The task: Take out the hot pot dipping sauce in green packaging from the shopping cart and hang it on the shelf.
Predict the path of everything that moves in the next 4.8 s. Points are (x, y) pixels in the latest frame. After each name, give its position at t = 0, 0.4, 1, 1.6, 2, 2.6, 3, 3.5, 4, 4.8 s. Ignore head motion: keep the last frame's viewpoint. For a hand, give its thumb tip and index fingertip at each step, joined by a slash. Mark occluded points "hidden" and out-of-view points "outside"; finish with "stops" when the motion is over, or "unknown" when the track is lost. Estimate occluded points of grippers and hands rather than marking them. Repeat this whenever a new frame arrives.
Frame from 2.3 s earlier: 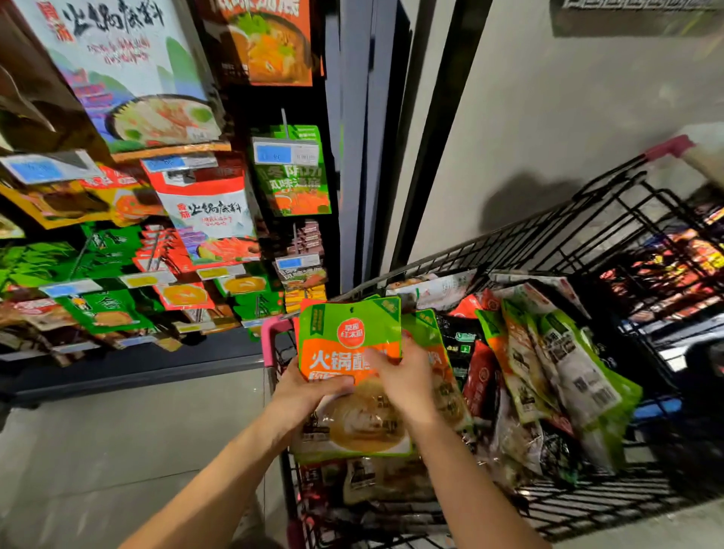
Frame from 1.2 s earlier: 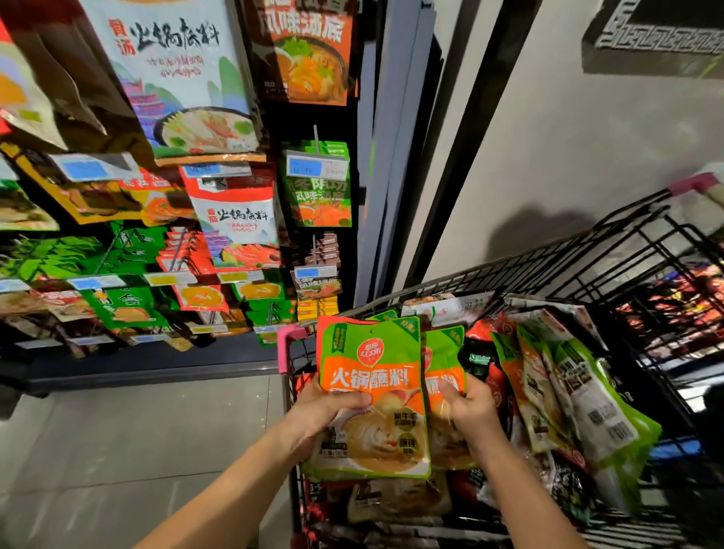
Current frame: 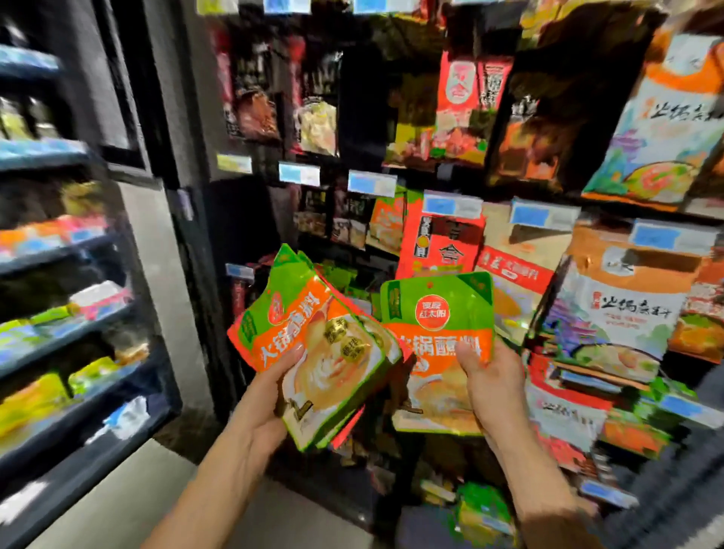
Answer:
green and orange dipping sauce packet: (438, 353) (365, 279) (354, 235) (354, 239) (358, 239) (338, 218) (338, 218) (338, 218) (338, 218) hidden
green and orange dipping sauce packet: (317, 349) (256, 246) (256, 211) (251, 216) (247, 218) (238, 243) (239, 252) (265, 235) (328, 261) (346, 237)
green and orange dipping sauce packet: hidden hidden hidden hidden hidden hidden hidden (242, 269) (265, 283) (265, 278)
red dipping sauce packet: (240, 337) (199, 264) (207, 226) (204, 227) (204, 227) (210, 252) (211, 270) (216, 266) (210, 262) (208, 258)
left hand: (309, 349)/(327, 349) (259, 253)/(278, 254) (260, 222)/(274, 222) (254, 225)/(263, 224) (253, 225)/(263, 225) (260, 257)/(270, 263) (249, 269)/(269, 276) (251, 264)/(271, 268) (250, 273)/(255, 275) (246, 263)/(254, 270)
right hand: (457, 345)/(455, 343) (379, 271)/(379, 263) (372, 228)/(377, 221) (375, 236)/(373, 229) (380, 237)/(378, 230) (260, 236)/(282, 246) (279, 255)/(274, 254) (307, 244)/(304, 236) (364, 273)/(369, 267) (382, 249)/(388, 243)

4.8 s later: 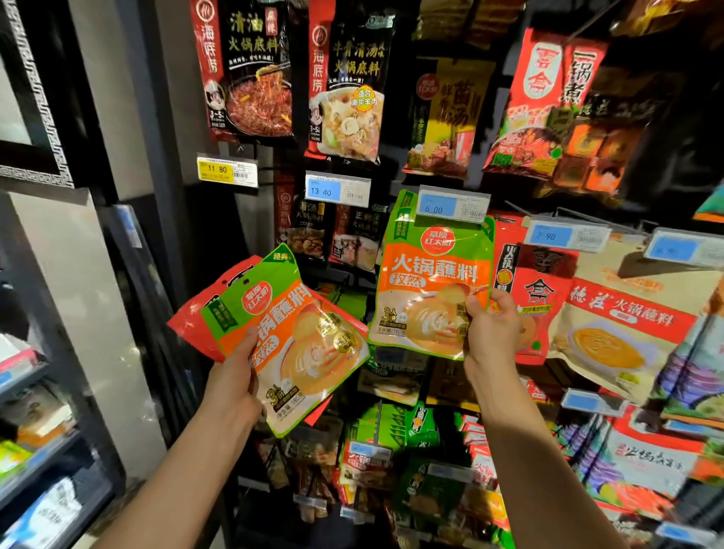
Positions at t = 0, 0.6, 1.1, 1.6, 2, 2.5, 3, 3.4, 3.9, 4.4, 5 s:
green and orange dipping sauce packet: (432, 285) (433, 276) (430, 272) (426, 259) (426, 259) (426, 259) hidden hidden hidden hidden hidden
green and orange dipping sauce packet: (288, 340) (292, 338) (289, 326) (316, 344) (329, 345) (413, 319) (433, 300) (428, 286) (430, 281) (424, 281) (428, 273)
red dipping sauce packet: (198, 320) (198, 317) (195, 308) (223, 301) (237, 308) (291, 313) (304, 313) (304, 318) (302, 318) (299, 320) (314, 321)
left hand: (261, 324)/(266, 328) (264, 321)/(271, 326) (261, 310)/(265, 317) (290, 324)/(293, 327) (277, 319)/(310, 328) (267, 309)/(292, 313) (309, 320)/(314, 318) (309, 323)/(313, 321) (305, 324)/(309, 320) (298, 328)/(301, 325) (312, 331)/(316, 327)
right hand: (467, 294)/(479, 287) (462, 299)/(467, 288) (461, 289)/(463, 285) (353, 303)/(366, 311) (351, 327)/(366, 330) (433, 313)/(447, 315) (463, 308)/(475, 304) (459, 286)/(465, 285) (457, 287)/(464, 284) (448, 285)/(459, 286) (431, 289)/(449, 300)

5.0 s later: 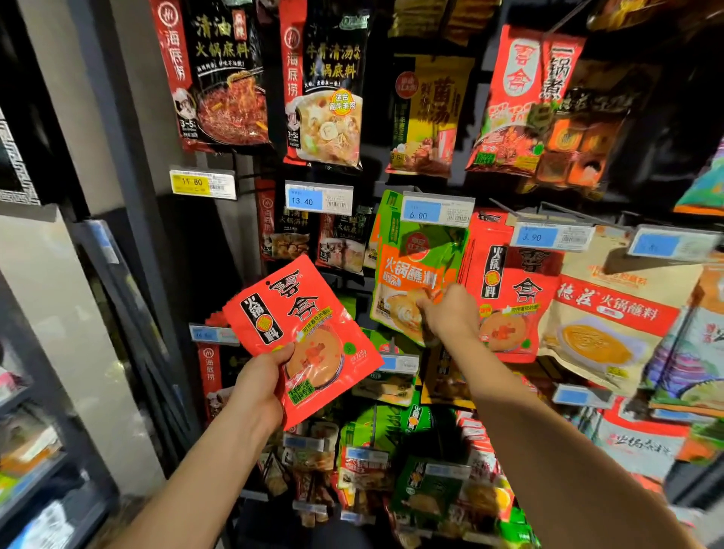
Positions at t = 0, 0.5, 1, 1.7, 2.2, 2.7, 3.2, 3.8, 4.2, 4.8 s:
green and orange dipping sauce packet: (416, 277) (394, 262) (394, 262) (394, 262) (394, 262) (394, 262) (394, 262) hidden hidden hidden
red dipping sauce packet: (302, 337) (453, 341) (517, 338) (506, 316) (502, 300) (485, 300) (467, 299) stops
left hand: (300, 346)/(304, 341) (450, 352)/(452, 342) (517, 258)/(526, 211) (510, 243)/(521, 211) (510, 246)/(519, 210) (508, 249)/(517, 213) (640, 397)/(640, 382) outside outside outside
right hand: (420, 294)/(439, 304) (502, 333)/(489, 335) (576, 333)/(567, 321) (566, 314)/(555, 309) (544, 317)/(568, 297) (525, 303)/(528, 272) outside/(722, 453) outside outside outside

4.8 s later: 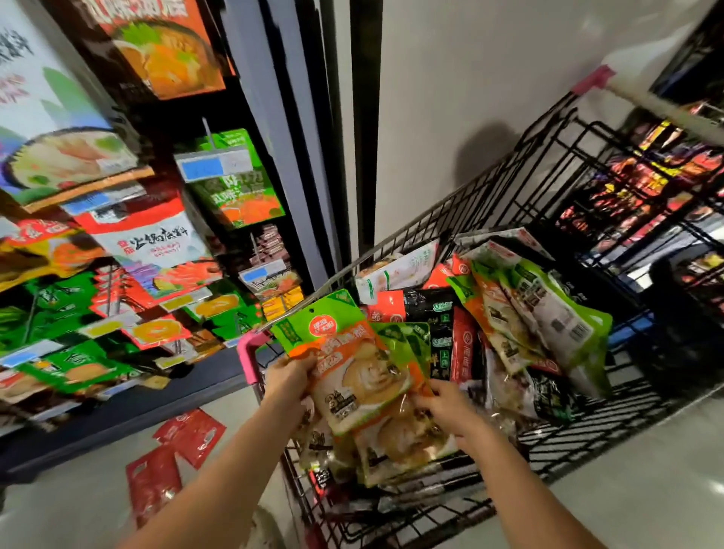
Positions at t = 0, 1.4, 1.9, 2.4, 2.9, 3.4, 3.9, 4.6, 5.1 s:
green and orange dipping sauce packet: (343, 364) (311, 371) (302, 371) (256, 379) (224, 368) (169, 378) outside outside outside
green and orange dipping sauce packet: (402, 419) (393, 397) (424, 367) (332, 375) (304, 387) (256, 390) (76, 449) outside hidden
green and orange dipping sauce packet: hidden hidden (369, 389) (369, 389) (381, 376) (373, 380) (125, 369) outside (63, 534)
left hand: (316, 359)/(313, 357) (306, 381)/(301, 371) (299, 383)/(289, 365) (273, 360)/(296, 368) (295, 401)/(291, 385) (242, 405)/(248, 388) (51, 475)/(74, 445) outside outside/(63, 538)
right hand: (409, 398)/(407, 398) (402, 400)/(418, 383) (438, 349)/(442, 339) (366, 346)/(370, 347) (377, 352)/(380, 362) (381, 374)/(388, 371) (151, 337)/(156, 335) outside/(15, 511) (93, 481)/(100, 488)

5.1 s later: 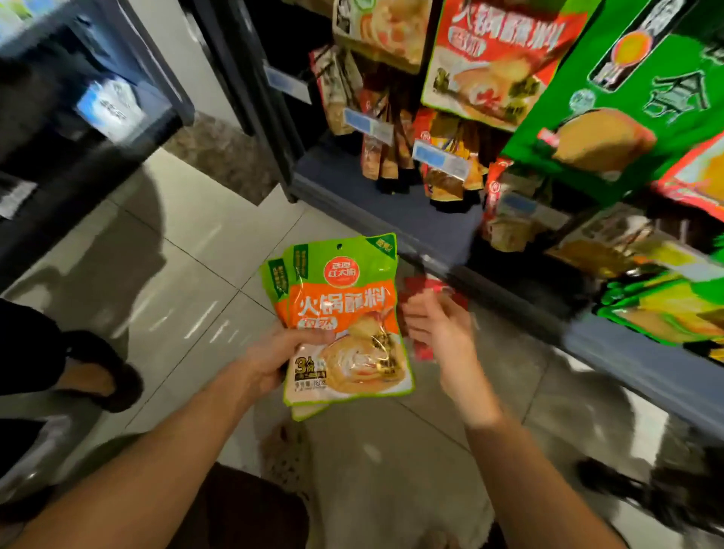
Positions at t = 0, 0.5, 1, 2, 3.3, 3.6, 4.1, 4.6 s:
red dipping sauce packet: (421, 306) (421, 306) (354, 332) (373, 355) (374, 366) (364, 364) (313, 308) hidden
red dipping sauce packet: (442, 370) (442, 370) (442, 370) (442, 370) (440, 319) (437, 326) (438, 297) hidden
green and orange dipping sauce packet: (278, 300) (243, 328) (239, 344) (291, 317) (299, 330) (293, 328) (262, 304) hidden
green and orange dipping sauce packet: (345, 320) (300, 329) (296, 343) (326, 328) (341, 394) (338, 391) (322, 388) hidden
left hand: (346, 347)/(336, 321) (298, 348)/(291, 329) (294, 362)/(287, 343) (346, 343)/(337, 325) (350, 347)/(344, 330) (348, 343)/(340, 328) (332, 327)/(324, 314) unknown
right hand: (412, 294)/(410, 309) (368, 338)/(406, 323) (375, 340)/(354, 305) (398, 308)/(389, 302) (409, 331)/(448, 310) (421, 345)/(435, 318) (446, 330)/(446, 301) unknown

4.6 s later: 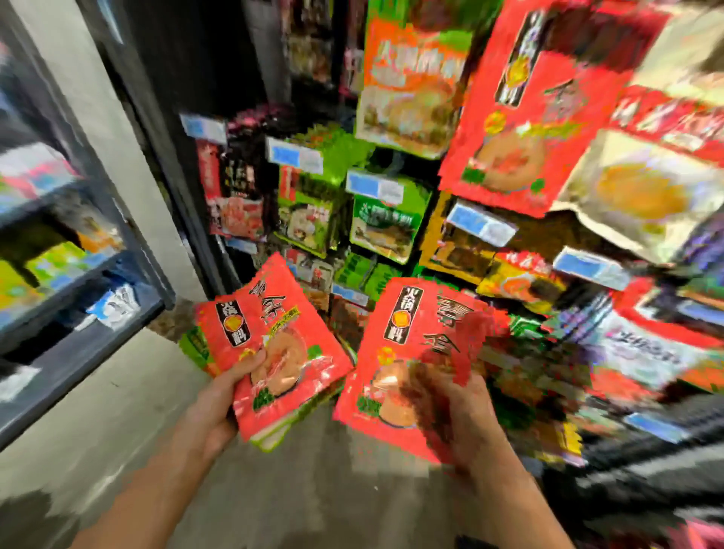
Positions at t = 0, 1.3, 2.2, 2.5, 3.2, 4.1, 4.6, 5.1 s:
red dipping sauce packet: (275, 345) (321, 31) (326, 77) (333, 101) (369, 100) (529, 127) (529, 112) (530, 115)
red dipping sauce packet: (416, 368) (525, 118) (531, 98) (545, 59) (545, 59) hidden hidden hidden
green and orange dipping sauce packet: (197, 349) (204, 30) (219, 67) (223, 89) (184, 145) (184, 117) (186, 108) (191, 104)
green and orange dipping sauce packet: (283, 430) (340, 147) (328, 185) (329, 222) (266, 156) (295, 128) (300, 121) (296, 111)
left hand: (268, 360)/(275, 349) (316, 29)/(334, 48) (320, 87)/(331, 83) (321, 117)/(332, 112) (262, 134)/(285, 148) (271, 109)/(295, 127) (279, 102)/(300, 114) (278, 94)/(299, 107)
right hand: (413, 373)/(415, 369) (538, 102)/(546, 102) (535, 134)/(544, 158) (365, 34)/(381, 66) (405, 85)/(407, 76) (569, 140)/(576, 108) (569, 133)/(576, 97) (567, 143)/(566, 114)

